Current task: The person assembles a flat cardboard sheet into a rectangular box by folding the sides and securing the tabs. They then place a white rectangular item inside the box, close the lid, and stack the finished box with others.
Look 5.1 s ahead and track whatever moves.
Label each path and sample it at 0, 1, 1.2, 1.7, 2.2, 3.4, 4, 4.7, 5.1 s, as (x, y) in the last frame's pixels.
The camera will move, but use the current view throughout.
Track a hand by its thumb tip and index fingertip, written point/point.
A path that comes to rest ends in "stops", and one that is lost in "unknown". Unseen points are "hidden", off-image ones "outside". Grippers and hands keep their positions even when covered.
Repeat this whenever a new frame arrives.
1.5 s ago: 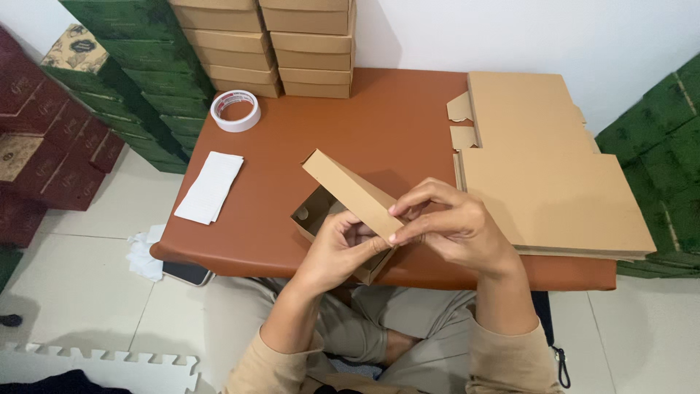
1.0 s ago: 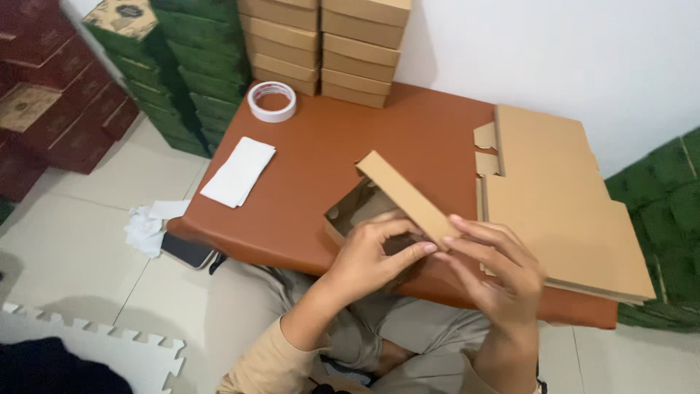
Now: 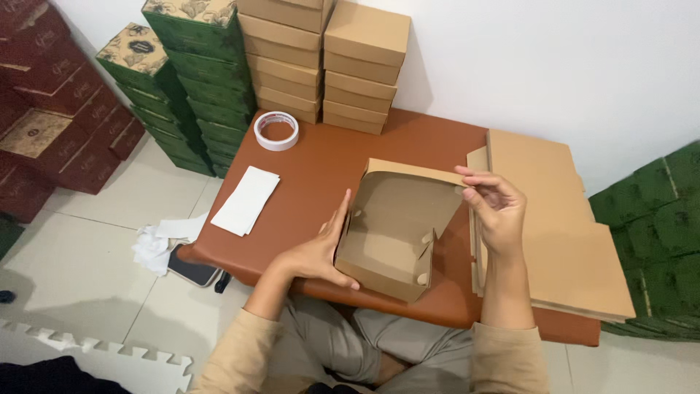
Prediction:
brown cardboard box with hinged lid: (396, 230) (392, 205) (389, 195) (389, 195) (389, 195) (389, 195) (389, 195) (395, 217) (391, 214)
white rectangular paper pad: (245, 200) (245, 200) (245, 200) (247, 194) (226, 210) (389, 223) (381, 229) (381, 229) (382, 214)
left hand: (358, 296)/(351, 191) (366, 272)/(339, 189) (370, 269)/(338, 187) (370, 271)/(343, 185) (382, 272)/(346, 180) (353, 227)/(347, 228) (353, 192)/(328, 179) (339, 206)/(350, 185) (337, 196)/(347, 180)
right hand: (462, 190)/(466, 182) (441, 169)/(469, 143) (268, 264)/(258, 249) (248, 229)/(250, 229) (253, 213)/(252, 208) (417, 226)/(417, 227) (423, 202)/(428, 201) (437, 207)/(428, 184) (433, 203)/(427, 188)

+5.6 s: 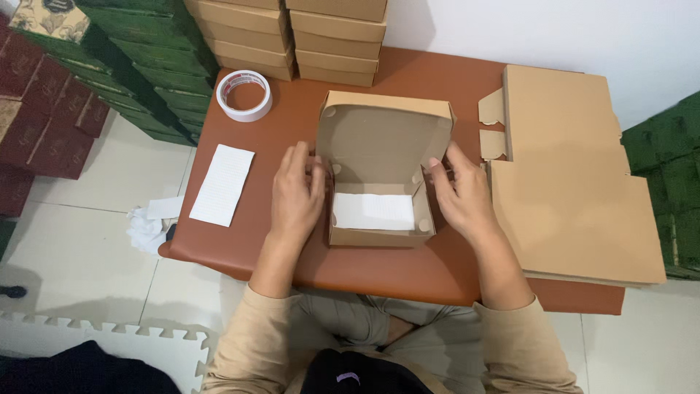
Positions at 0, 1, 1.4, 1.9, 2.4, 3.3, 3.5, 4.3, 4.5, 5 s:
brown cardboard box with hinged lid: (383, 178) (381, 208) (379, 210) (377, 213) (377, 215) (374, 208) (378, 216) outside outside outside
left hand: (316, 162)/(317, 159) (319, 187)/(335, 170) (307, 224)/(338, 185) (326, 251)/(339, 233) (347, 263)/(338, 238) (339, 227)/(325, 173) (339, 229)/(328, 183) (308, 216)/(303, 192) stops
right hand: (436, 162)/(432, 160) (434, 201)/(423, 181) (447, 235)/(419, 188) (423, 255)/(415, 230) (408, 264)/(413, 240) (395, 228)/(416, 187) (403, 243)/(427, 200) outside outside outside

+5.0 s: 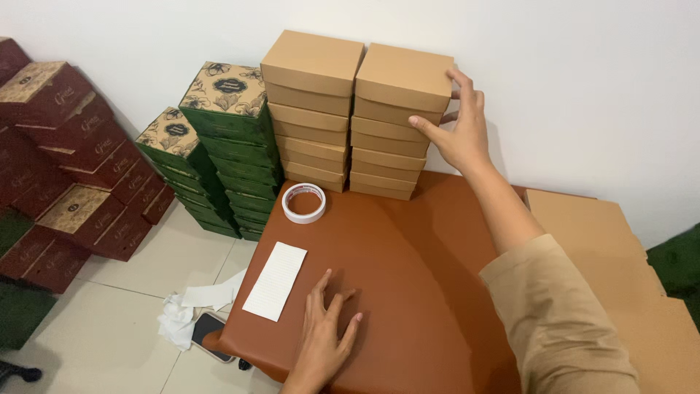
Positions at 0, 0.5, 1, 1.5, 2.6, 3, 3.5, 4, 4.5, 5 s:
flat die-cut cardboard sheet: (612, 279) (612, 279) (612, 279) (612, 279) (612, 279) (658, 273) (537, 366) (462, 357) (636, 345) (452, 368)
left hand: (359, 315)/(357, 294) (358, 318)/(357, 299) (368, 326)/(364, 307) (362, 327)/(363, 311) (358, 323)/(361, 311) (357, 319)/(359, 306) (379, 359)/(363, 299) outside outside outside
right hand: (412, 120)/(446, 71) (421, 126)/(478, 65) (530, 367)/(549, 327) (535, 355)/(555, 327) (577, 374)/(576, 354) outside outside outside outside outside

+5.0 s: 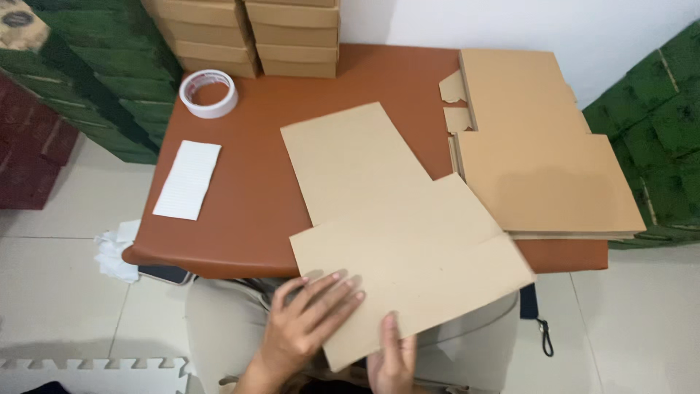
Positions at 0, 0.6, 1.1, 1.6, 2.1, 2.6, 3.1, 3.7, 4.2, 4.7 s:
flat die-cut cardboard sheet: (388, 235) (358, 208) (357, 190) (355, 187) (356, 187) (358, 190) (354, 211) (354, 176) stops
left hand: (339, 311)/(361, 293) (296, 279)/(313, 265) (301, 250)/(282, 266) (282, 242)/(298, 228) (273, 236)/(293, 227) (302, 272)/(307, 220) (273, 268)/(291, 265) (285, 203)/(268, 214) (286, 203)/(267, 168) (279, 204)/(268, 170)
right hand: (390, 322)/(403, 294) (401, 286)/(378, 263) (392, 247)/(385, 210) (373, 281)/(371, 246) (279, 277)/(277, 245) (416, 270)/(412, 238) (449, 263)/(417, 257) (401, 188)/(398, 152) (385, 241)/(387, 204) (273, 249)/(276, 210)

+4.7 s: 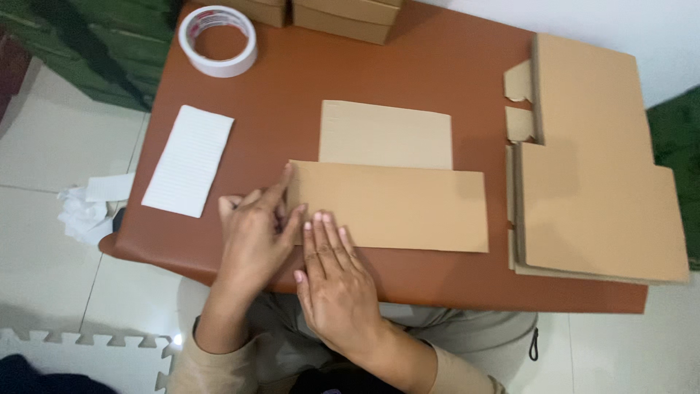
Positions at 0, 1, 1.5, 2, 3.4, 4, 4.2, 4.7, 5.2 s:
flat die-cut cardboard sheet: (387, 181) (388, 187) (392, 191) (414, 193) (424, 205) (408, 183) (409, 176) (395, 168) (397, 169)
left hand: (303, 210)/(293, 165) (301, 208)/(288, 159) (308, 219)/(309, 178) (280, 166)/(273, 152) (371, 321)/(380, 295) (386, 303)/(379, 296) (380, 275)/(374, 272) (345, 261)/(346, 261) (330, 258)/(346, 216)
right hand: (296, 272)/(304, 224) (303, 277)/(307, 234) (409, 157)/(409, 93) (506, 145)/(506, 153) (433, 323)/(430, 310) (435, 293)/(428, 282) (426, 278)/(432, 278) (439, 303)/(437, 276) (332, 307)/(331, 274)

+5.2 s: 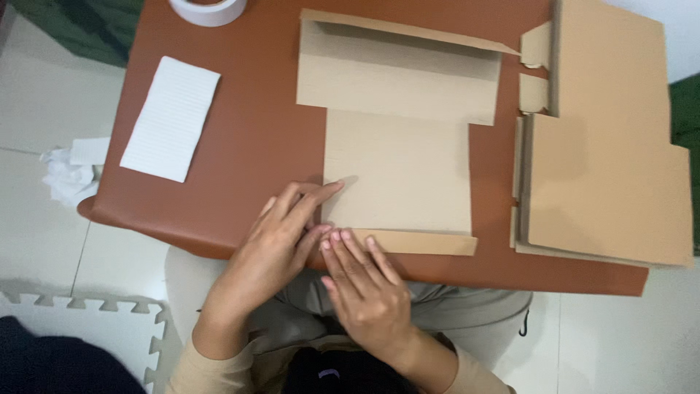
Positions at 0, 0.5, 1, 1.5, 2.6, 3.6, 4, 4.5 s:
flat die-cut cardboard sheet: (399, 134) (404, 143) (412, 209) (411, 174) (400, 174) (405, 175) (405, 195) (439, 162)
left hand: (323, 227)/(342, 183) (351, 286)/(370, 222) (342, 309)/(354, 291) (351, 199)/(325, 211) (323, 209)/(347, 174) (307, 201)/(344, 165) (346, 111)/(346, 102) (311, 200)/(311, 172)
right hand: (324, 277)/(325, 244) (439, 277)/(447, 240) (445, 322)/(438, 318) (475, 171)/(470, 192) (302, 255)/(316, 212) (360, 214)/(387, 146) (482, 273)/(447, 276) (588, 178)/(580, 156)

